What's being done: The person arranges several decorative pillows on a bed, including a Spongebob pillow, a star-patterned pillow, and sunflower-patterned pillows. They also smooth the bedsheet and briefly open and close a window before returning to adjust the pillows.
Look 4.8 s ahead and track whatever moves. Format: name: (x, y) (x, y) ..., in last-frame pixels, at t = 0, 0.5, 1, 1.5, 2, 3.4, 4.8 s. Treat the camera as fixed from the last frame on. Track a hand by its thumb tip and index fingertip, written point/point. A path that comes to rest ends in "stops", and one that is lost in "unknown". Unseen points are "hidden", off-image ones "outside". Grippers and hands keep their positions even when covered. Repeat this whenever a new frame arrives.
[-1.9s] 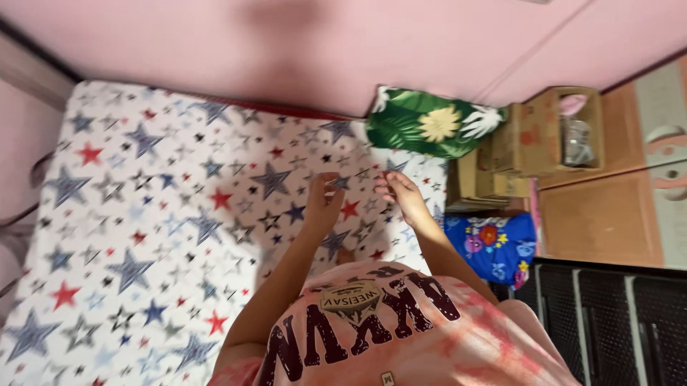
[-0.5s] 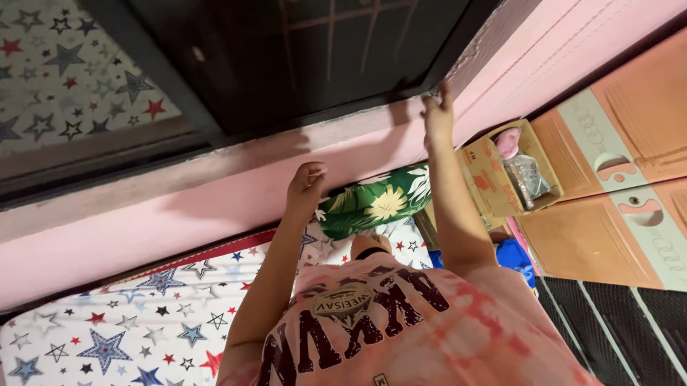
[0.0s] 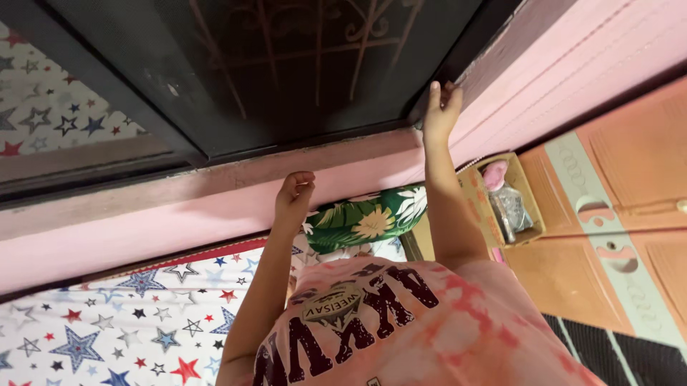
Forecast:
dark-framed sliding mesh screen: (284, 64) (155, 83) (84, 113) (26, 135) (43, 134) stops
black-framed glass window panel: hidden hidden hidden hidden (204, 45) (268, 9) (279, 35)
left hand: (309, 186)/(310, 177) (303, 176)/(301, 165) (268, 194)/(265, 184) (224, 210)/(219, 199) (236, 195)/(234, 185) (268, 173)/(266, 164) (412, 83)/(409, 67)
right hand: (435, 85)/(442, 84) (326, 122)/(327, 102) (257, 156)/(273, 106) (197, 184)/(182, 174) (228, 100)/(226, 81) (312, 93)/(313, 67) (415, 96)/(406, 79)

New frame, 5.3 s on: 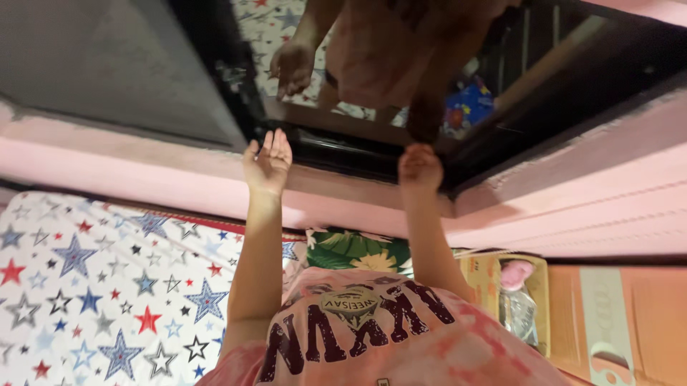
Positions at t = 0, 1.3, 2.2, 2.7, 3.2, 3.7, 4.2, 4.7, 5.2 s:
black-framed glass window panel: (392, 70) (279, 46) (360, 72) (355, 52) (382, 68) (389, 91) (326, 63) (292, 48) (237, 62)
left hand: (255, 139)/(273, 134) (221, 119)/(254, 108) (277, 140)/(302, 135) (457, 153)/(466, 131) (464, 161)/(477, 137) (313, 152)/(305, 129) (302, 149)/(297, 115) (315, 157)/(304, 122) (312, 158)/(297, 114)
right hand: (425, 154)/(430, 155) (294, 104)/(300, 98) (423, 143)/(425, 135) (456, 156)/(457, 148) (457, 156)/(459, 150) (439, 144)/(437, 143) (274, 102)/(270, 91) (257, 79)/(254, 116) (229, 120)/(236, 74)

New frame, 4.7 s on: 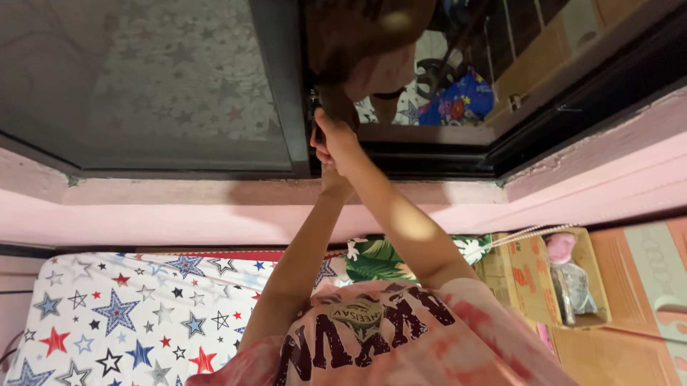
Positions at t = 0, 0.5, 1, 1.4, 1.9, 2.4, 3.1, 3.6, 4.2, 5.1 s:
dark-framed sliding mesh screen: (145, 84) (145, 84) (145, 84) (145, 84) (145, 84) (145, 84) (145, 84) (212, 95) (253, 89) (342, 86)
black-framed glass window panel: (440, 70) (433, 90) (440, 73) (436, 76) (460, 122) (548, 115) stops
left hand: (366, 169)/(350, 138) (368, 170)/(347, 132) (360, 171)/(352, 135) (355, 175)/(350, 135) (359, 178)/(348, 139) (445, 214)/(440, 181) (325, 173)/(290, 166) (354, 168)/(322, 152) (384, 173)/(358, 154) (449, 184)/(421, 155)
right hand: (318, 105)/(317, 140) (308, 147)/(315, 104) (305, 122)/(318, 98) (310, 81)/(329, 99) (337, 112)/(357, 120) (547, 170)/(539, 171) (422, 184)/(421, 180) (425, 175)/(422, 171) (422, 159)/(425, 150) (459, 143)/(495, 132)

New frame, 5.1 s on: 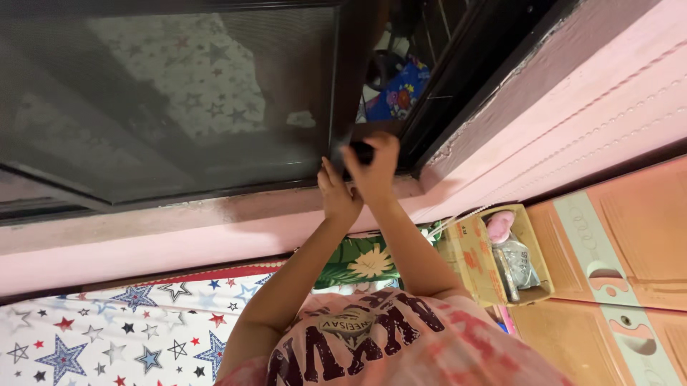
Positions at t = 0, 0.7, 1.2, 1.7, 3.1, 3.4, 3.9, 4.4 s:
dark-framed sliding mesh screen: (193, 102) (244, 98) (250, 96) (261, 92) (287, 107) (274, 113) (276, 103) (271, 107)
left hand: (356, 185)/(321, 159) (405, 186)/(392, 155) (415, 184)/(408, 160) (416, 183)/(415, 153) (200, 189)/(177, 185) (196, 189)/(166, 189) (193, 187)/(162, 185) (205, 201)/(165, 186)
right hand: (338, 146)/(366, 131) (396, 139)/(418, 139) (402, 136)/(412, 147) (422, 135)/(428, 145) (415, 156)/(420, 166) (410, 178)/(418, 169) (406, 160)/(423, 160) (410, 157)/(424, 165)

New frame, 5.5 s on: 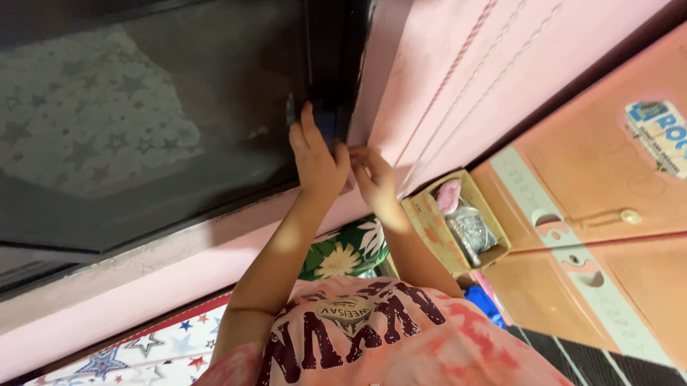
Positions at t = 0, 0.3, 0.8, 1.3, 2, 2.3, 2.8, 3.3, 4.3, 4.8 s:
dark-framed sliding mesh screen: (161, 118) (168, 118) (129, 137) (63, 182) (75, 187) (75, 187) (75, 187) (46, 179) (160, 137) (139, 131)
left hand: (336, 144)/(307, 107) (328, 146)/(309, 107) (273, 186)/(263, 165) (228, 225)/(215, 209) (238, 236)/(236, 225) (236, 235)/(233, 224) (238, 221)/(220, 209) (218, 206)/(216, 195) (356, 159)/(354, 159) (293, 161)/(284, 142)
right hand: (359, 166)/(352, 153) (410, 147)/(404, 140) (318, 135)/(342, 103) (269, 202)/(259, 190) (315, 189)/(311, 176) (273, 209)/(269, 195) (324, 179)/(334, 172) (232, 202)/(228, 184) (381, 179)/(375, 173) (339, 164)/(331, 153)

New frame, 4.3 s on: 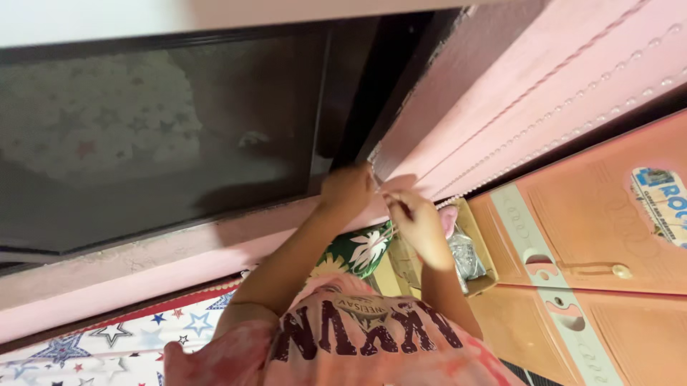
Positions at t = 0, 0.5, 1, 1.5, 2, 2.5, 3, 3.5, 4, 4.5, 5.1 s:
dark-framed sliding mesh screen: (172, 134) (153, 127) (173, 120) (195, 130) (195, 130) (195, 130) (195, 130) (195, 130) hidden hidden hidden
black striped roller blind: (182, 15) (182, 15) (182, 15) (196, 6) outside (263, 71) (266, 115) (268, 115) (270, 135) (249, 154) (221, 171)
white beaded blind chain: (569, 123) (569, 123) (569, 123) (569, 123) (477, 183) (457, 194) (460, 205) (472, 191) (463, 191) (451, 196) (440, 230)
left hand: (368, 180)/(365, 180) (309, 178)/(304, 158) (344, 165)/(335, 150) (371, 212)/(374, 190) (457, 195)/(456, 166) (404, 213)/(403, 215) (406, 241)/(403, 222) (446, 227)/(445, 228) (408, 228)/(404, 232) (405, 249)/(408, 226) (385, 277)/(384, 277)
right hand: (394, 207)/(389, 200) (355, 187)/(348, 175) (391, 190)/(387, 185) (457, 169)/(469, 162) (406, 221)/(408, 211) (429, 211)/(422, 197) (418, 218)/(413, 217) (393, 261)/(392, 259) (438, 207)/(438, 195) (390, 242)/(387, 241) (438, 239)/(434, 219)

